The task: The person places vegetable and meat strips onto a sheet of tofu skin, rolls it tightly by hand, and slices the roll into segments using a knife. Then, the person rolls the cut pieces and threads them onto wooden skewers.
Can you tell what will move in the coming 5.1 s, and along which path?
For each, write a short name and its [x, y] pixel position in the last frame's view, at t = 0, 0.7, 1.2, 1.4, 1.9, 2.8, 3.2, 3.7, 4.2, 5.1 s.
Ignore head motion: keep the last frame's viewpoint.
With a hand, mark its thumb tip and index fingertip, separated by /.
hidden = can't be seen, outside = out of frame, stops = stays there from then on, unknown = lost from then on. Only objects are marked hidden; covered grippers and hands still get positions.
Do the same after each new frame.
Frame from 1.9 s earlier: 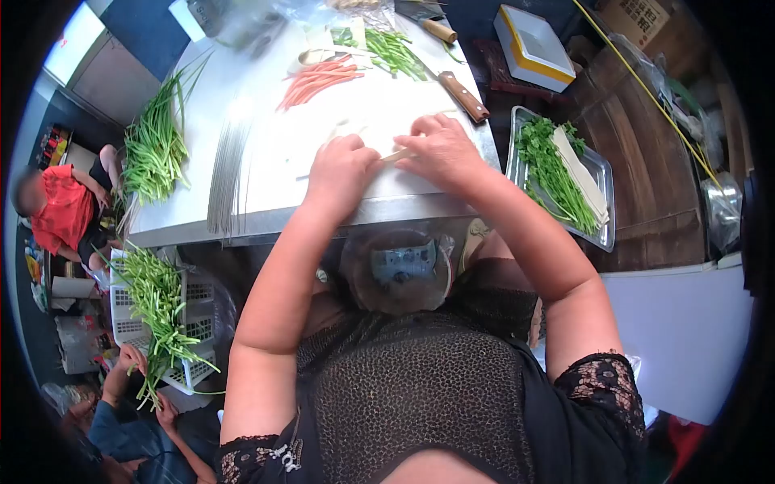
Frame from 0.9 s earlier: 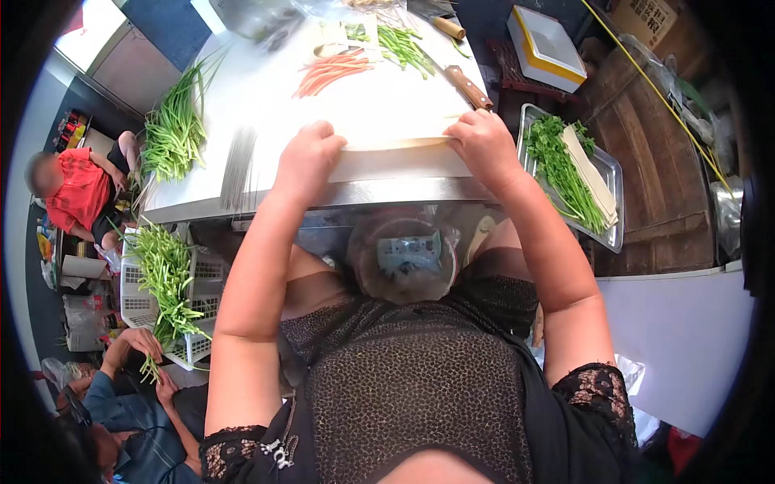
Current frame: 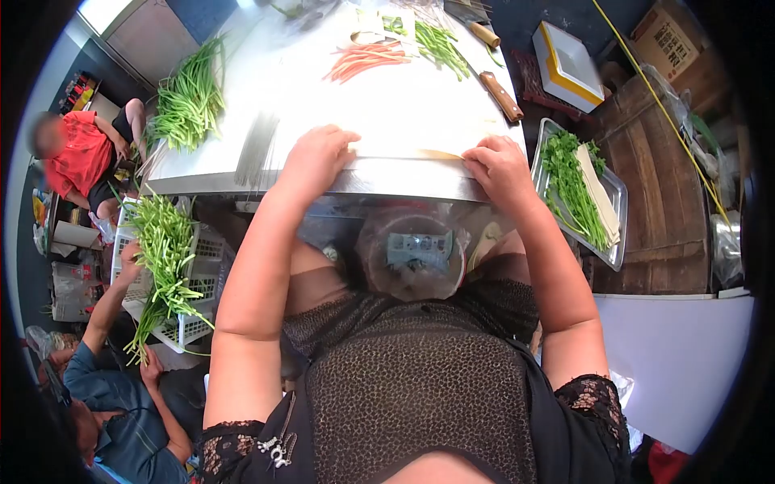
pale tofu skin sheet: [407, 136] [406, 130] [425, 141] stops
pink sausage strip: hidden hidden hidden hidden hidden [345, 133] [348, 138] [370, 137] [356, 136] [371, 138]
pink sausage strip: hidden hidden hidden hidden hidden [372, 132] [363, 126] [444, 136] [460, 140] [468, 144]
left hand: [350, 153]/[355, 138] [344, 111]/[330, 103] [396, 172]/[385, 138] [366, 131]/[359, 107] [321, 99]/[319, 86] [316, 103]/[317, 93] [334, 107]/[335, 99] [402, 141]/[400, 135] [421, 147]/[423, 134] [431, 157]/[436, 146]
right hand: [469, 163]/[469, 158] [469, 163]/[471, 160] [405, 77]/[404, 72] [367, 51]/[367, 49] [370, 61]/[371, 57] [360, 136]/[359, 135] [369, 129]/[368, 128] [449, 140]/[446, 134] [513, 127]/[511, 116] [489, 148]/[490, 137]

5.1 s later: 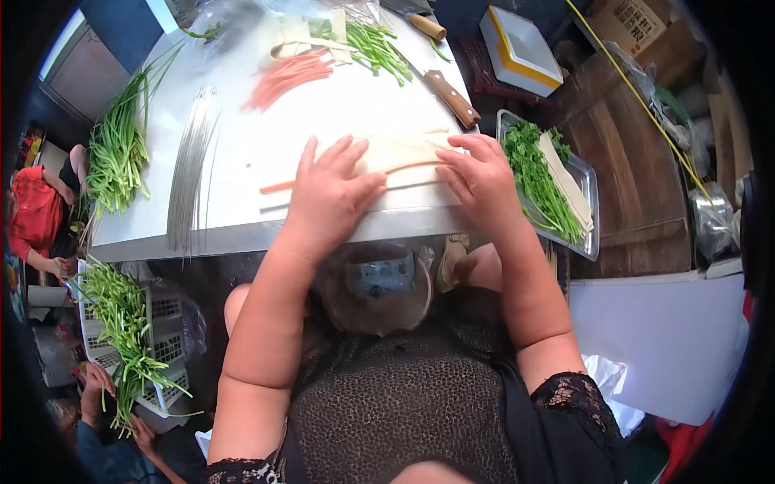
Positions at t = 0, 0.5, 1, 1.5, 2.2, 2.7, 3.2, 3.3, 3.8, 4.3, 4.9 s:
long green vegetable stalk: hidden hidden [371, 47] [391, 12] [363, 43] [361, 139] [383, 149] [382, 155] [376, 160] [375, 159] [356, 160]
left hand: [374, 190]/[380, 176] [313, 154]/[314, 135] [286, 141]/[286, 126] [284, 136]/[286, 123] [281, 146]/[267, 116] [255, 176]/[256, 167] [364, 184]/[360, 150] [364, 188]/[361, 157] [361, 188]/[359, 168] [361, 187]/[359, 168] [363, 193]/[367, 166]
right hand: [444, 168]/[444, 154] [377, 115]/[373, 104] [375, 73]/[393, 72] [437, 15]/[447, 18] [489, 56]/[492, 51] [476, 149]/[476, 145] [479, 162]/[477, 156] [477, 159]/[477, 155] [463, 166]/[460, 156] [463, 148]/[465, 152] [416, 53]/[448, 11]

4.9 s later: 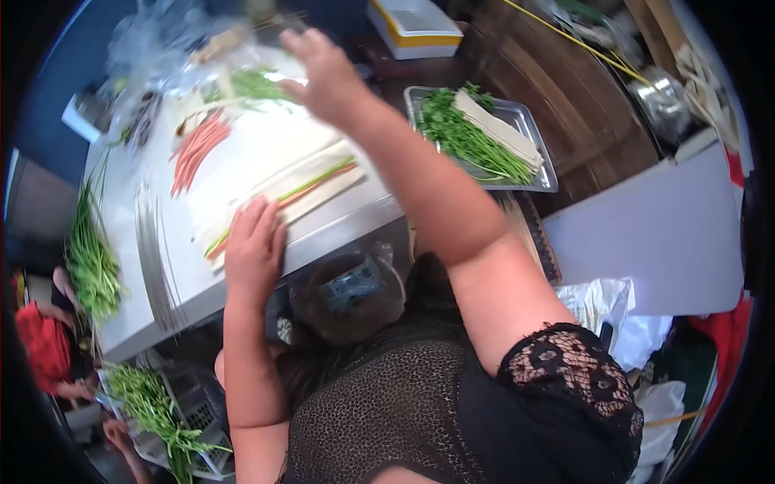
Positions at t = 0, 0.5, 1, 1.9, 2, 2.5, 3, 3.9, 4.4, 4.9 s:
pale tofu skin sheet: [288, 188] [288, 188] [288, 188] [288, 188] [288, 188] [288, 188] [288, 188] [273, 204] [269, 197] [267, 192]
leafy cilantro sprig: hidden hidden [478, 128] [232, 213] [241, 220] [261, 207] [259, 211] [263, 212] [256, 204] hidden
left hand: [282, 227]/[277, 203] [274, 225]/[272, 201] [275, 227]/[272, 203] [167, 300]/[141, 285] [168, 304]/[145, 289] [267, 240]/[249, 210] [265, 240]/[247, 213] [255, 231]/[255, 225] [256, 229]/[248, 224] [249, 214]/[244, 205]
right hand: [278, 87]/[289, 35] [486, 141]/[485, 138] [495, 131]/[494, 130] [249, 198]/[249, 196] [259, 204]/[258, 201] [275, 203]/[275, 203] [298, 209]/[291, 204] [292, 213]/[291, 208] [284, 196]/[288, 189] [283, 189]/[286, 180]

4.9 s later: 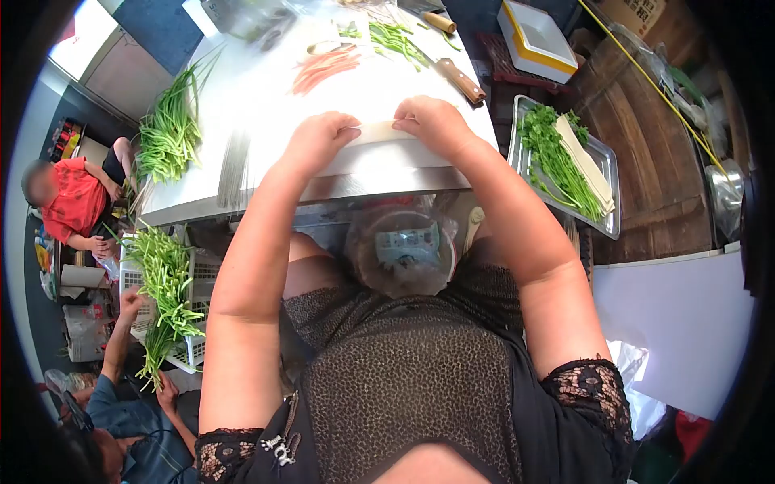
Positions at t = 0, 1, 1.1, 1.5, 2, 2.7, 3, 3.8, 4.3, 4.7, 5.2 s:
left hand: [357, 134]/[354, 126] [356, 137]/[358, 131] [354, 148]/[356, 139] [353, 155]/[357, 137] [353, 149]/[357, 139] [329, 155]/[322, 148] [328, 155]/[323, 153] [321, 158]/[314, 148] [318, 167]/[307, 164] [314, 171]/[305, 167] [315, 150]/[309, 149]
right hand: [396, 125]/[400, 120] [408, 135]/[403, 132] [409, 140]/[409, 137] stops

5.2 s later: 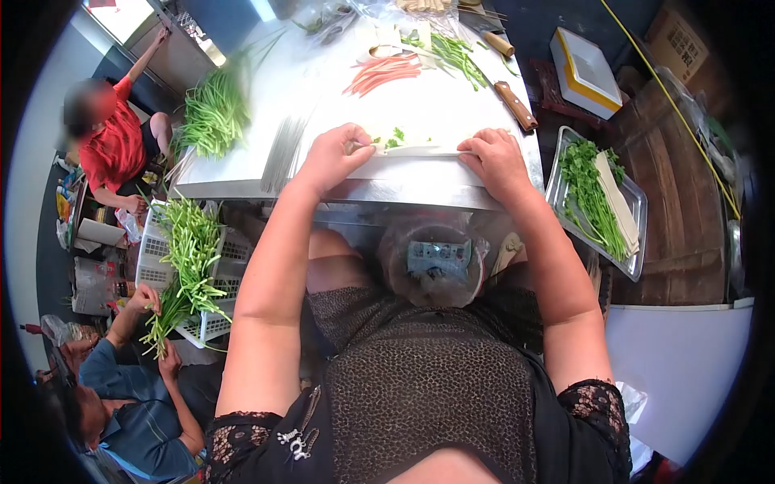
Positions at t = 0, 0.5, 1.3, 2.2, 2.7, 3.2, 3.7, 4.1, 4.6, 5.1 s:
pale tofu skin sheet: [419, 138] [420, 138] [430, 138] [429, 137] [424, 142] [433, 143] [430, 145] [424, 145] [437, 144] [443, 139]
leafy cilantro sprig: [392, 139] [398, 134] [402, 132] [401, 131] [410, 143] [425, 145] [424, 148] [416, 148] [432, 149] [398, 137]
left hand: [370, 152]/[363, 149] [371, 143]/[372, 139] [389, 155]/[393, 142] [387, 147]/[386, 141] [394, 158]/[395, 136] [397, 157]/[396, 148] [397, 159]/[395, 148] [397, 159]/[396, 148] [395, 156]/[394, 147] [397, 150]/[389, 147]
right hand: [465, 158]/[464, 150] [464, 157]/[465, 152] [465, 156]/[466, 148] [465, 157]/[468, 144] [447, 158]/[447, 143] [467, 164]/[464, 148] [457, 168]/[451, 154] [438, 164]/[438, 152] [465, 171]/[474, 165] [483, 152]/[487, 145]

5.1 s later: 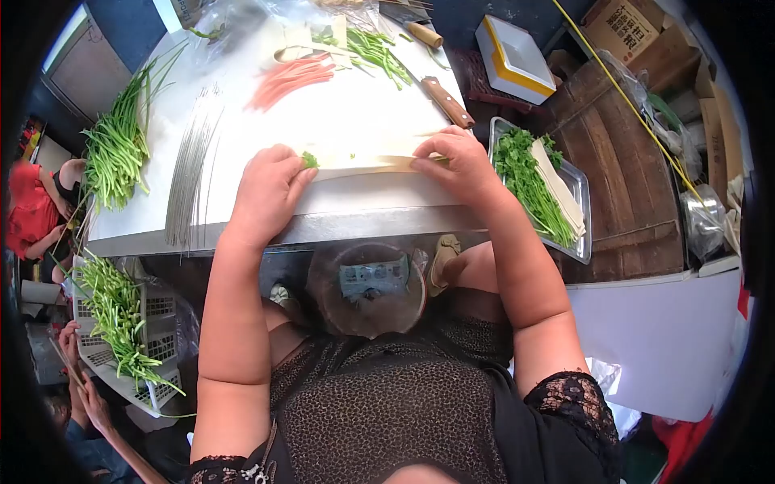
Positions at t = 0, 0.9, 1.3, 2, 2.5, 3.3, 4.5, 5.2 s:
pale tofu skin sheet: [366, 155] [363, 155] [364, 152] [363, 147] [362, 144] [361, 138] [352, 126] [352, 121]
left hand: [310, 175]/[301, 173] [331, 177]/[332, 164] [330, 176]/[328, 164] [330, 158]/[324, 155] [325, 151]/[317, 147] [318, 150]/[307, 142] [299, 136]/[292, 132] [291, 129]/[291, 120]
right hand: [415, 165]/[419, 156] [403, 172]/[406, 164] [406, 170]/[406, 160] [404, 157]/[404, 148] [405, 146]/[402, 139] [409, 137]/[409, 131] [407, 119]/[409, 114] [420, 121]/[415, 115]

